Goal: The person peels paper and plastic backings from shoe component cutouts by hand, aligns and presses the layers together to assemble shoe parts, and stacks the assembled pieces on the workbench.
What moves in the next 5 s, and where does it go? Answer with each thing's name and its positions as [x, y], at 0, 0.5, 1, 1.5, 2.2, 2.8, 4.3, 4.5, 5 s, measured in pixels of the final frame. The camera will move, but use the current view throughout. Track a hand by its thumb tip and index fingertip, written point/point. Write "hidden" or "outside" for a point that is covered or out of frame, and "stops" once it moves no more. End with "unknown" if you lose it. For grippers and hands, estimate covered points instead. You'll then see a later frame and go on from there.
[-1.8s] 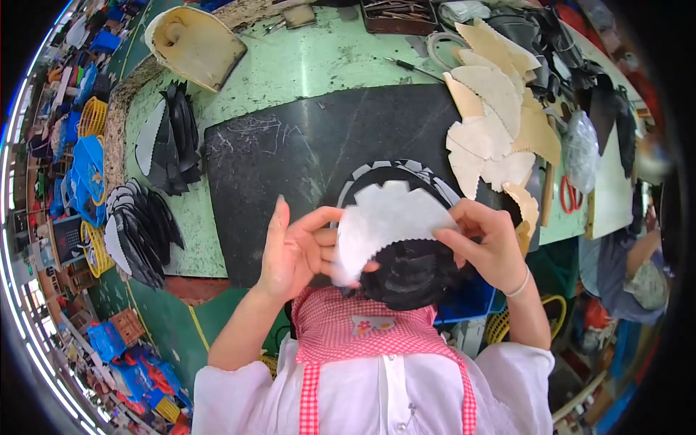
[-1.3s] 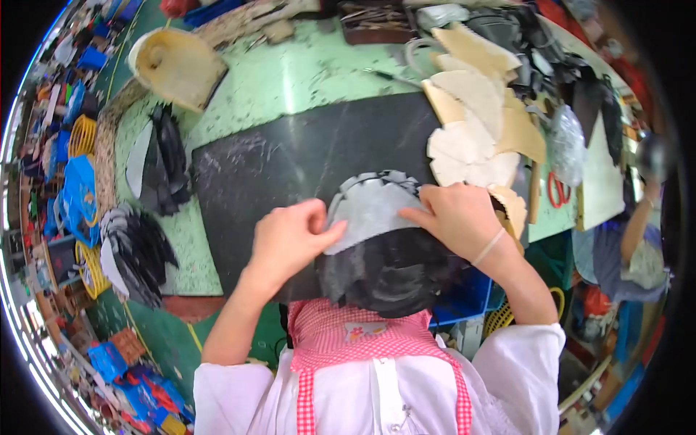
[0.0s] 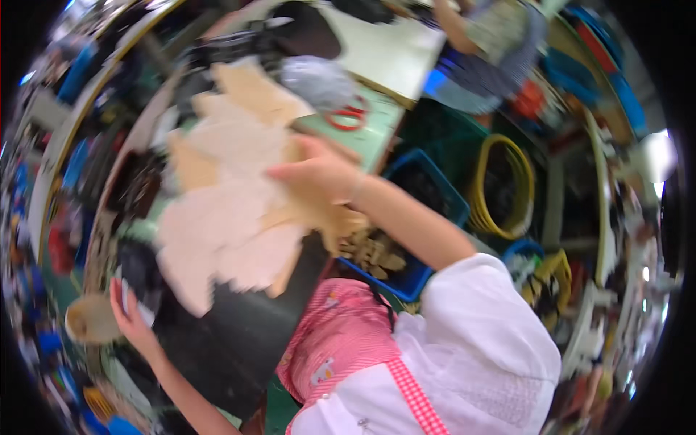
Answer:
stack of black shoe uppers with white toes: [141, 379] [141, 379] [141, 379] [141, 379] [141, 379] [141, 379] [141, 379] [141, 379] [151, 364]
bunch of tan paper backings: [239, 179] [286, 261] [237, 348] outside [384, 421] [430, 386] hidden hidden hidden
left hand: [130, 295]/[119, 281] [194, 295]/[232, 267] [254, 379]/[240, 356] outside/[308, 434] [396, 417]/[390, 411] [438, 379]/[430, 374] outside outside [138, 378]/[137, 380]
right hand: [265, 176]/[266, 157] [310, 283]/[305, 248] [269, 352]/[240, 331] outside [219, 418]/[218, 417] [221, 417]/[223, 417] outside outside [144, 242]/[165, 226]

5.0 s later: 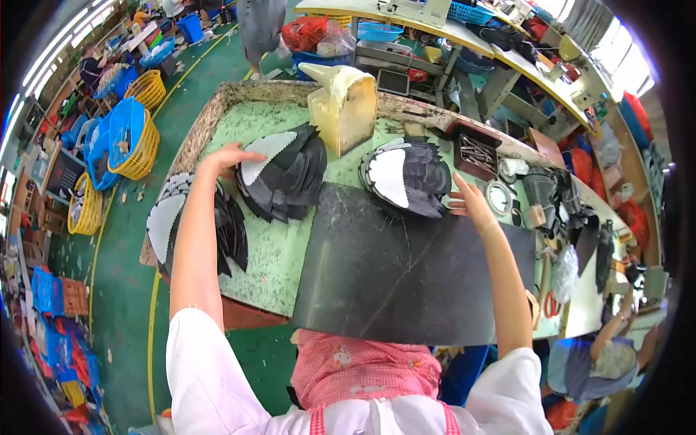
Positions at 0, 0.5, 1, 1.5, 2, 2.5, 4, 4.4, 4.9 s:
white notched toe reinforcement: [387, 176] [356, 165] [387, 171] [390, 165] [393, 159] [395, 155] hidden hidden hidden
stack of black shoe uppers with white toes: [409, 177] [379, 166] [411, 164] [400, 185] stops
stack of black shoe uppers with white toes: [281, 172] [272, 171] [280, 149] [452, 135] [428, 140] [498, 82] [426, 151] stops
fanned stack of black shoe uppers: [196, 226] [196, 226] [196, 226] [196, 226] [196, 226] [196, 226] [194, 188] [208, 190] [208, 190]
bundle of film-backed brown linings: [541, 194] [541, 194] [541, 194] [541, 194] [541, 194] [541, 194] [541, 194] [534, 171] [491, 287]
left hand: [261, 156]/[243, 149] [258, 154]/[231, 133] [241, 158]/[231, 150] [401, 151]/[374, 151] [383, 160]/[363, 161] [405, 167]/[391, 161] [170, 177]/[182, 188] [174, 195]/[165, 184] [469, 280]/[462, 265]
right hand: [452, 174]/[451, 185] [393, 166]/[423, 154] [428, 154]/[437, 143] [497, 128]/[483, 115] [457, 119]/[449, 104] [511, 85]/[495, 73] [462, 217]/[459, 202] [537, 188]/[547, 187] [508, 286]/[517, 269]

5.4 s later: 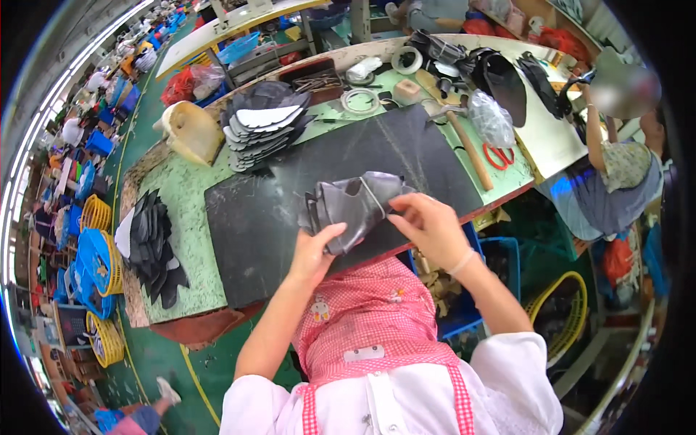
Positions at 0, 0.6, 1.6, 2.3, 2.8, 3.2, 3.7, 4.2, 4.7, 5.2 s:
bundle of film-backed brown linings: [353, 207] [320, 203] [385, 143] stops
white rubber band: [373, 196] [440, 167] hidden [442, 164] stops
black shoe upper with white toe: [265, 109] [265, 109] [265, 109] [265, 109] [278, 110] [280, 112] [273, 112] [303, 202] stops
dark brown lining cutout: hidden hidden hidden hidden [401, 142] [423, 82] [378, 131] [378, 143] stops
left hand: [344, 227]/[339, 207] [325, 227]/[314, 205] [360, 178]/[339, 151] [335, 156]/[322, 131] [284, 141]/[288, 122] [284, 143]/[287, 127] [274, 134]/[274, 127] [333, 239]/[331, 255] [381, 234]/[382, 274] [422, 244]/[412, 281]
right hand: [399, 217]/[403, 206] [427, 174]/[432, 163] [412, 156]/[411, 145] [427, 131]/[430, 106] [424, 119]/[425, 126] [443, 65]/[443, 70] [399, 160]/[391, 149] [351, 231]/[345, 216] [377, 232]/[381, 229] [441, 214]/[434, 236]

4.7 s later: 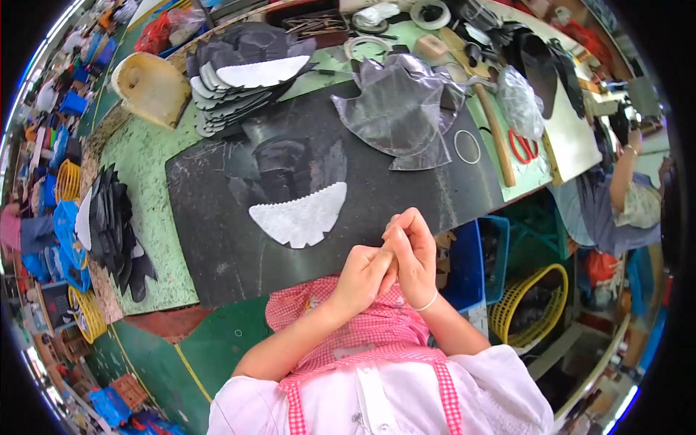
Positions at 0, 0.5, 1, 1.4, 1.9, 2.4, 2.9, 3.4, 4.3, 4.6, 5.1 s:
dark brown lining cutout: [394, 111] [394, 111] [394, 111] [394, 111] [394, 111] [389, 108] [324, 184] [337, 189] [329, 215] [328, 210] [321, 243]
left hand: [392, 237]/[387, 284] [437, 249]/[419, 290] [436, 246]/[417, 285] [419, 229]/[439, 219] [456, 249]/[458, 235] [348, 254]/[341, 201] [348, 210]/[358, 219] [350, 230]/[357, 231] [322, 248]/[334, 252] [344, 241]/[355, 241] [317, 219]/[306, 227]
right hand: [386, 235]/[391, 230] [463, 213]/[451, 237] [474, 202]/[469, 198] [379, 266]/[387, 238] [454, 219]/[453, 214] [424, 142]/[417, 131] [364, 207]/[359, 195] [371, 229]/[359, 213] [356, 232]/[352, 225] [349, 236]/[353, 235] [344, 164]/[364, 169]

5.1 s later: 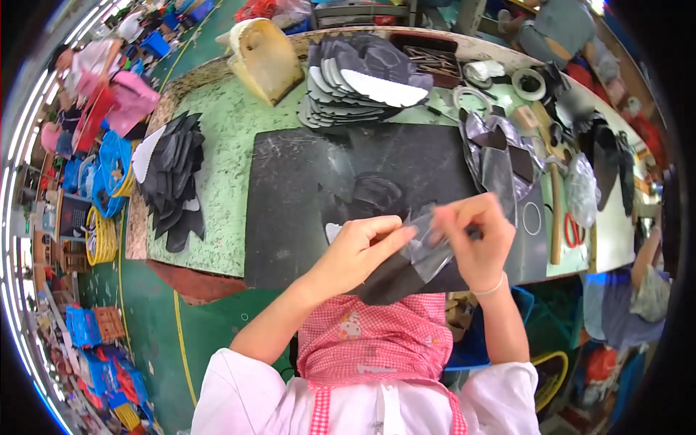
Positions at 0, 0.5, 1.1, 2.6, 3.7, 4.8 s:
dark brown lining cutout: [405, 264] [381, 231] [394, 234] [408, 285] [380, 241] [393, 247]
clear plastic backing film: [428, 241] [409, 202] [403, 183] hidden hidden hidden
left hand: [410, 242]/[394, 245] [348, 191]/[364, 197] [388, 191]/[399, 195] [340, 298]/[347, 288] [334, 219]/[324, 218] [405, 217]/[394, 175]
right hand: [449, 204]/[464, 214] [443, 265]/[443, 252] [418, 206]/[418, 214] [461, 233]/[402, 246] [409, 213]/[416, 210] [378, 322]/[380, 264]

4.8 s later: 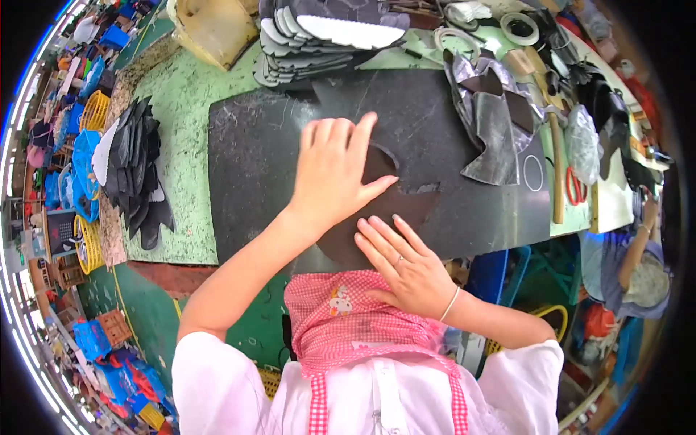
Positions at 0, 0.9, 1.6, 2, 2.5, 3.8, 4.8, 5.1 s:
dark brown lining cutout: [375, 212] [218, 184] stops
black shoe upper with white toe: [346, 20] [382, 144] [366, 150] [350, 146] stops
dark brown lining cutout: [493, 141] [529, 153] [481, 98] [404, 173] [413, 183] [396, 225] [366, 261] [362, 192]
left hand: [385, 178]/[366, 131] [362, 198]/[383, 157] [392, 244]/[394, 194] [406, 221]/[407, 233] [407, 236]/[404, 242] [370, 182]/[395, 180] [337, 241]/[336, 236] [309, 162]/[297, 170]
right hand: [367, 299]/[361, 236] [559, 143]/[543, 126] [515, 129]/[514, 105] [422, 219]/[417, 207] [427, 238]/[421, 224] [500, 168]/[492, 179] [416, 238]/[409, 232] [406, 162]/[410, 154]

